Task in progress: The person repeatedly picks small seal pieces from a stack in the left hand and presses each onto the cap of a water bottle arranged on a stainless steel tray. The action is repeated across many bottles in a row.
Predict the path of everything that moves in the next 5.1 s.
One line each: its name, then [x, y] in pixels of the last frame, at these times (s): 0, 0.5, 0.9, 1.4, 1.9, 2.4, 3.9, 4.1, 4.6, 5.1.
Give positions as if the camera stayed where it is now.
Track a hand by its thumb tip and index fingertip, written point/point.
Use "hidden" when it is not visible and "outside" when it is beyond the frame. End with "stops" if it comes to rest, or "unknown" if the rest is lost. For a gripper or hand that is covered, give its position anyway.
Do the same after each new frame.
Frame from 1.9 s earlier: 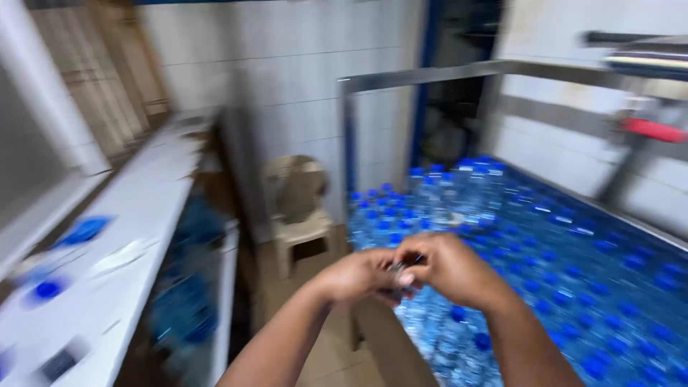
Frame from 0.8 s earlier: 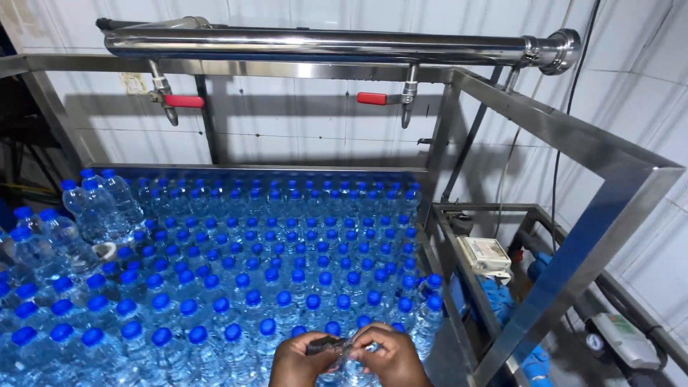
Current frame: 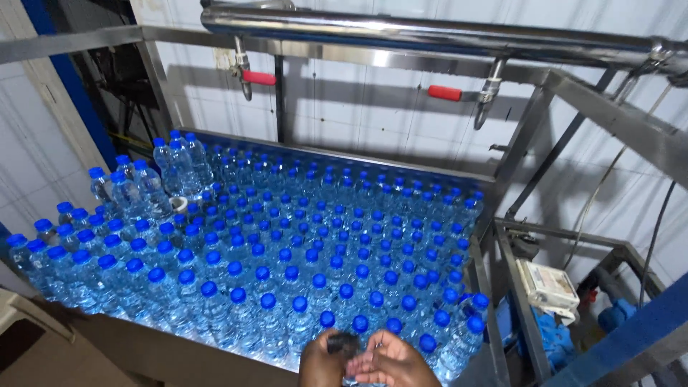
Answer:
stack of clear plastic seals: [343, 344] [326, 312] [320, 302] [302, 286] [314, 300] [325, 307] [305, 296] [307, 296] [300, 293] [296, 293]
clear plastic seal: [362, 362] [372, 306] [401, 289] [384, 289] hidden hidden hidden hidden hidden hidden
clear plastic seal: hidden hidden hidden hidden hidden [344, 312] [352, 289] [352, 290] [379, 259] [372, 266]
left hand: [343, 352]/[350, 338] [339, 315]/[341, 312] [330, 304]/[331, 299] [313, 288]/[315, 280] [325, 302]/[325, 294] [337, 308]/[336, 304] [309, 295]/[316, 291] [310, 296]/[317, 292] [304, 293]/[312, 287] [299, 293]/[308, 286]
right hand: [367, 351]/[368, 353] [375, 314]/[380, 302] [398, 298]/[400, 272] [381, 298]/[380, 278] [384, 314]/[375, 285] [339, 322]/[348, 297] [359, 294]/[349, 284] [353, 298]/[348, 290] [388, 261]/[376, 257] [371, 268]/[370, 261]

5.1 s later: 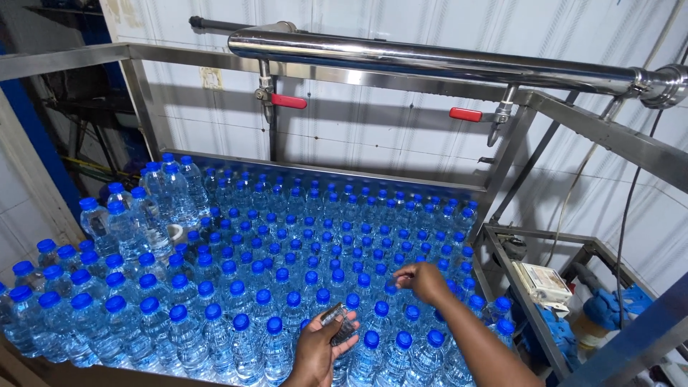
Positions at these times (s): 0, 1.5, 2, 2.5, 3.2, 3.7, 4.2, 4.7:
stack of clear plastic seals: [333, 316] [342, 319] [344, 322] [343, 322] [330, 315] [329, 318] [327, 321] [347, 339]
clear plastic seal: hidden [362, 321] [363, 324] [361, 329] [388, 302] [388, 302] hidden hidden
left hand: [338, 316]/[342, 308] [359, 319]/[355, 313] [362, 327]/[358, 317] [355, 325]/[361, 315] [342, 313]/[341, 310] [342, 316]/[342, 312] [339, 318]/[341, 316] [363, 344]/[360, 335]
right hand: [394, 283]/[392, 276] [362, 317]/[363, 316] [362, 320]/[368, 321] [372, 325]/[360, 323] [387, 299]/[385, 297] [383, 302]/[386, 299] [376, 325]/[374, 297] [365, 335]/[366, 339]

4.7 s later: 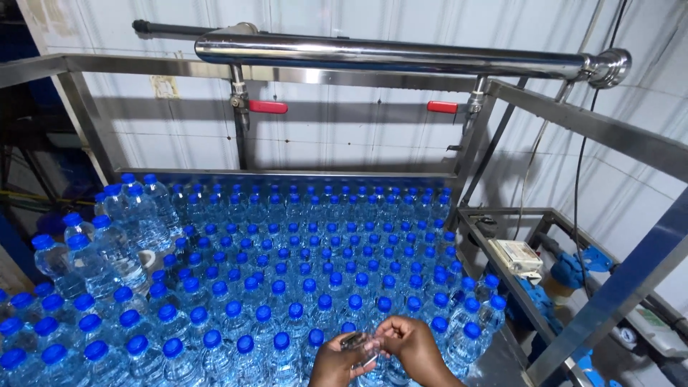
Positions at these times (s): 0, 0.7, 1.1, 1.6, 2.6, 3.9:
stack of clear plastic seals: [354, 342] [361, 341] [357, 347] [367, 353] [347, 358] [334, 341]
clear plastic seal: [373, 342] [412, 331] [404, 324] hidden hidden hidden
clear plastic seal: hidden hidden hidden [391, 356] [389, 329] hidden
left hand: [371, 344]/[366, 336] [379, 338]/[376, 335] [373, 344]/[368, 342] [386, 350]/[374, 344] [360, 351]/[354, 348] [355, 337]/[347, 336]
right hand: [373, 335]/[374, 339] [418, 334]/[408, 321] [401, 323]/[401, 313] [402, 354]/[390, 335] [387, 335]/[384, 330] [356, 339]/[356, 336]

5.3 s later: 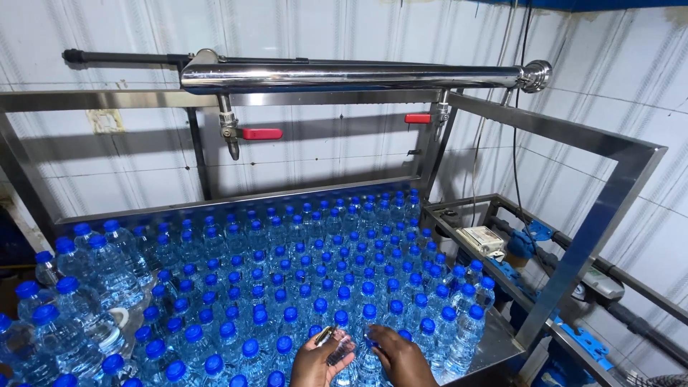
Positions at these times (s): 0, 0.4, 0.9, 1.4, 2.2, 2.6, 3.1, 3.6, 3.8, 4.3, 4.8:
stack of clear plastic seals: [326, 338] [328, 345] [322, 347] [326, 340] [344, 347] [334, 345] [327, 345] [320, 344] [318, 344] [319, 338] [328, 339]
clear plastic seal: hidden hidden hidden hidden [362, 345] [355, 343] [351, 351] [376, 307] [368, 304] hidden hidden
left hand: [339, 332]/[338, 331] [340, 339]/[338, 337] [336, 340]/[334, 338] [338, 336]/[338, 332] [364, 349]/[358, 344] [350, 346]/[348, 342] [345, 345]/[345, 341] [341, 344]/[336, 341] [339, 345]/[335, 342] [327, 337]/[333, 332] [344, 337]/[341, 332]
right hand: [371, 351]/[365, 332] [372, 341]/[370, 328] [372, 339]/[371, 336] [376, 366]/[365, 330] [356, 351]/[363, 342] [359, 340]/[364, 340] [358, 343]/[355, 350] [377, 311]/[373, 312] [372, 301]/[370, 306] [346, 339]/[357, 295] [339, 340]/[343, 335]

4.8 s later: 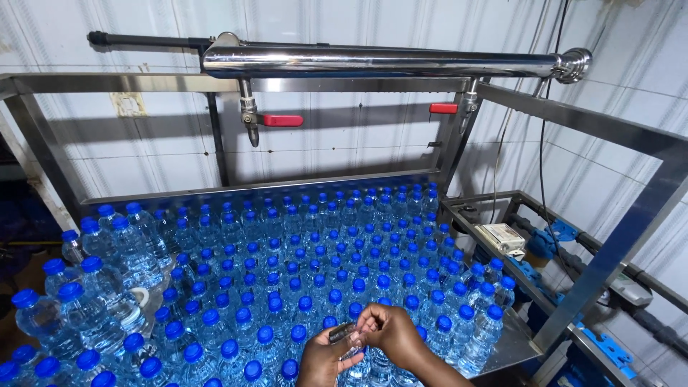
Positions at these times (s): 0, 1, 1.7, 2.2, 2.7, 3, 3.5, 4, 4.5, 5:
stack of clear plastic seals: [342, 333] [327, 329] [325, 320] [329, 323] [326, 324] [323, 323] [318, 331] [312, 333] [305, 335] [304, 337]
clear plastic seal: [359, 331] [384, 276] [382, 278] [380, 280] [378, 280] hidden hidden hidden hidden hidden
clear plastic seal: hidden hidden hidden hidden hidden hidden [338, 320] [359, 282] [360, 277] hidden
left hand: [358, 333]/[355, 328] [340, 324]/[339, 322] [329, 320]/[334, 315] [334, 322]/[335, 318] [332, 323]/[335, 319] [330, 324]/[329, 319] [333, 328]/[331, 323] [322, 331]/[322, 325] [318, 334]/[316, 325] [315, 336]/[314, 328]
right hand: [353, 336]/[357, 331] [387, 280]/[382, 280] [367, 299]/[372, 269] [383, 289]/[378, 285] [387, 290]/[371, 282] [358, 282]/[356, 268] [339, 325]/[339, 315] [361, 281]/[358, 276] [364, 275]/[363, 277] [350, 290]/[352, 261]

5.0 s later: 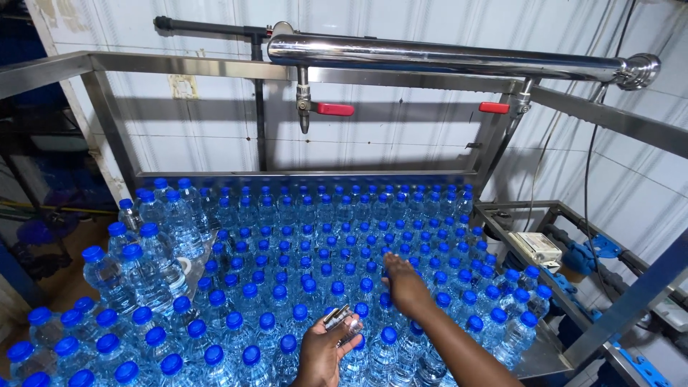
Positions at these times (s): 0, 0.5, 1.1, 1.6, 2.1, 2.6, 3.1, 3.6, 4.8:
stack of clear plastic seals: [338, 318] [335, 320] [326, 332] [320, 338] [333, 314] [345, 310] [353, 308] [331, 298] [308, 300]
clear plastic seal: hidden hidden [346, 329] [339, 342] [388, 293] hidden hidden hidden hidden
clear plastic seal: hidden hidden hidden hidden hidden hidden [371, 306] [365, 290] hidden
left hand: [350, 318]/[347, 311] [345, 321]/[345, 311] [339, 331]/[339, 325] [336, 336]/[338, 334] [348, 311]/[342, 304] [359, 308]/[355, 302] [368, 307]/[364, 303] [347, 298]/[342, 291] [319, 302]/[322, 294]
right hand: [382, 280]/[384, 252] [414, 293]/[388, 262] [346, 325]/[346, 327] [348, 335]/[334, 343] [386, 295]/[384, 297] [376, 326]/[374, 290] [370, 303]/[370, 299] [377, 281]/[366, 279] [352, 306]/[360, 275]

